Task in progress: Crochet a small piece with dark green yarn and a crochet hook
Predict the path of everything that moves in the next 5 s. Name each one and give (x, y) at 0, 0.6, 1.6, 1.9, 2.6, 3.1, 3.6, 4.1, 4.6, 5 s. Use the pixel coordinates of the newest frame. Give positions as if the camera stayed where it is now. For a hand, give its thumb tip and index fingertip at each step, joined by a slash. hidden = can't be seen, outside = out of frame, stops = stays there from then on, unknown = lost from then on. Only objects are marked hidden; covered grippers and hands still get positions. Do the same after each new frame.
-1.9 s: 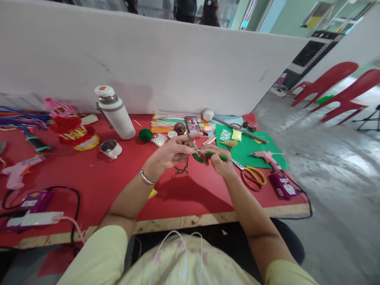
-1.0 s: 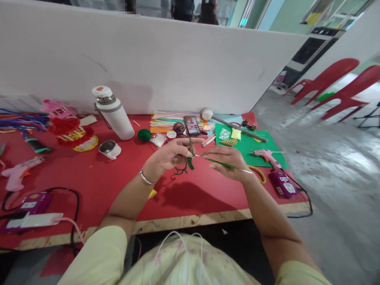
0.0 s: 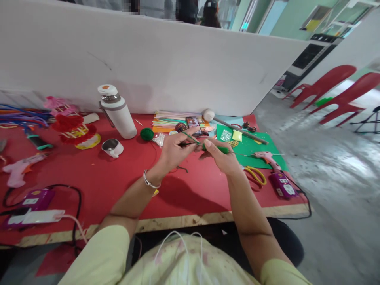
green-handled crochet hook: (218, 149) (222, 156) (217, 151) (219, 149) stops
left hand: (195, 145)/(197, 144) (201, 145)/(200, 136) (195, 153)/(198, 149) (195, 153)/(199, 146) (193, 152)/(198, 142) (193, 151)/(198, 142) (193, 150)/(197, 140) (193, 151)/(197, 143) (193, 151)/(199, 140) (194, 152)/(199, 144)
right hand: (205, 141)/(197, 148) (215, 143)/(205, 148) (207, 144)/(204, 155) (207, 146)/(202, 154) (205, 147)/(200, 154) (207, 148)/(201, 156) stops

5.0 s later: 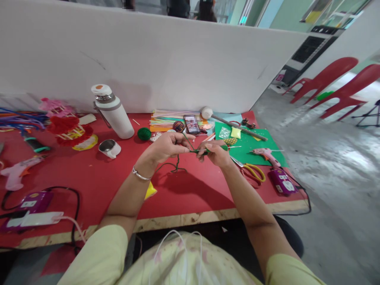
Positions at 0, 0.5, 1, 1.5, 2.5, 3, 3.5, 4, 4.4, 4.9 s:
green-handled crochet hook: (218, 148) (219, 149) (219, 152) (217, 152) (200, 159) (209, 164) (217, 166) (215, 155) stops
small dark green crochet piece: (197, 152) (196, 151) (197, 151) (195, 149) (192, 142) (194, 148) (194, 151) (196, 153) (199, 147) (195, 146)
left hand: (190, 151)/(195, 143) (189, 149)/(194, 139) (189, 148)/(193, 137) (189, 146)/(191, 136) (190, 141)/(190, 129) (191, 150)/(193, 141) (189, 151)/(195, 144) (192, 152)/(200, 145) (195, 145)/(198, 138) (195, 147)/(198, 138)
right hand: (205, 145)/(199, 153) (203, 145)/(198, 153) (204, 146)/(197, 154) (202, 145)/(196, 155) (191, 152)/(190, 146) (197, 158)/(196, 154) (203, 162)/(195, 156) (208, 144)/(200, 155) (209, 146)/(199, 153) (201, 147)/(197, 156)

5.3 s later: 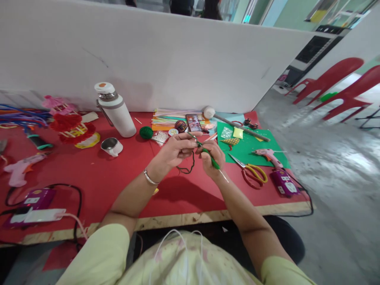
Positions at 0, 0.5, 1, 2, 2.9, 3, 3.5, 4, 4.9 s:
green-handled crochet hook: (213, 162) (222, 163) (224, 164) (215, 160) (222, 163) (223, 163) (225, 166) (226, 170) (224, 166)
small dark green crochet piece: (199, 148) (198, 150) (197, 153) (198, 146) (198, 155) (198, 155) (197, 155) (196, 158) (203, 156)
left hand: (198, 145)/(202, 137) (194, 150)/(201, 143) (191, 151)/(200, 144) (197, 144)/(204, 135) (198, 150)/(203, 144) (199, 150)/(203, 144) (197, 150)/(202, 144) (197, 152)/(202, 147) (202, 150)/(206, 140)
right hand: (202, 154)/(197, 152) (207, 157)/(198, 153) (208, 160)/(198, 155) (207, 149)/(198, 151) (207, 163)/(203, 153) (206, 161)/(203, 153) (209, 161)/(204, 155) (210, 164)/(206, 159) (214, 159)/(204, 158)

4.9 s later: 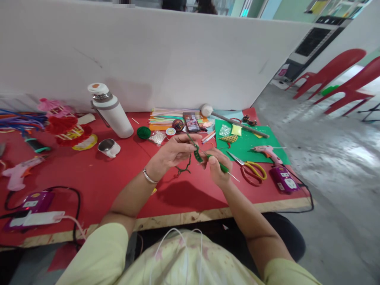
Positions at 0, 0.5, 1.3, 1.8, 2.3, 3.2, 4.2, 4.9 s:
green-handled crochet hook: (219, 165) (216, 164) (222, 166) (235, 169) (239, 165) (217, 150) (206, 131) (206, 133)
small dark green crochet piece: (198, 155) (198, 154) (198, 157) (194, 168) (191, 166) (193, 144) (177, 127) (178, 128)
left hand: (197, 149)/(201, 139) (196, 150)/(200, 141) (196, 154)/(202, 146) (193, 162)/(203, 157) (192, 161)/(203, 154) (193, 140)/(192, 136) (175, 122)/(173, 124) (176, 121)/(173, 125)
right hand: (209, 158)/(199, 157) (205, 156)/(197, 155) (208, 164)/(204, 156) (214, 169)/(207, 168) (220, 162)/(215, 167) (208, 140)/(200, 137) (195, 118)/(184, 127) (195, 119)/(186, 128)

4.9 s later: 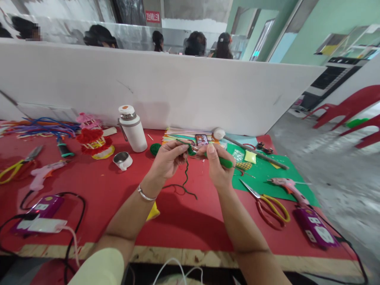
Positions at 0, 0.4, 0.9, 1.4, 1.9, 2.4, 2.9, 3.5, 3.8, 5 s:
green-handled crochet hook: (220, 161) (220, 160) (222, 159) (222, 158) (222, 158) (221, 158) (218, 162) (215, 150) (215, 151) (224, 154)
right hand: (210, 146)/(199, 153) (209, 147)/(199, 154) (212, 145)/(200, 152) (209, 145)/(199, 153) (211, 145)/(200, 153) (210, 145)/(200, 155) (201, 155)/(195, 155) (212, 139)/(202, 145) (210, 140)/(202, 147) (214, 141)/(206, 146)

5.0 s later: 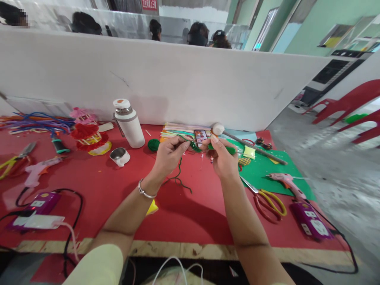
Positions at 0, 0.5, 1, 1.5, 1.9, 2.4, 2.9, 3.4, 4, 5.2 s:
green-handled crochet hook: (223, 149) (223, 150) (222, 151) (223, 150) (211, 149) (213, 151) (213, 151) (218, 154) (208, 153) (211, 153)
left hand: (190, 142)/(190, 147) (189, 140)/(188, 146) (190, 141)/(188, 147) (190, 140)/(183, 147) (193, 141)/(190, 145) (190, 138)/(190, 133) (192, 144)/(188, 133) (187, 139)/(183, 131) (186, 138)/(187, 129) (191, 144)/(179, 120)
right hand: (212, 136)/(204, 142) (212, 137)/(203, 142) (211, 137)/(204, 143) (211, 137)/(203, 144) (192, 147)/(196, 144) (194, 146)/(198, 146) (197, 144)/(197, 145) (207, 142)/(196, 145) (190, 148)/(190, 148) (192, 148)/(192, 151)

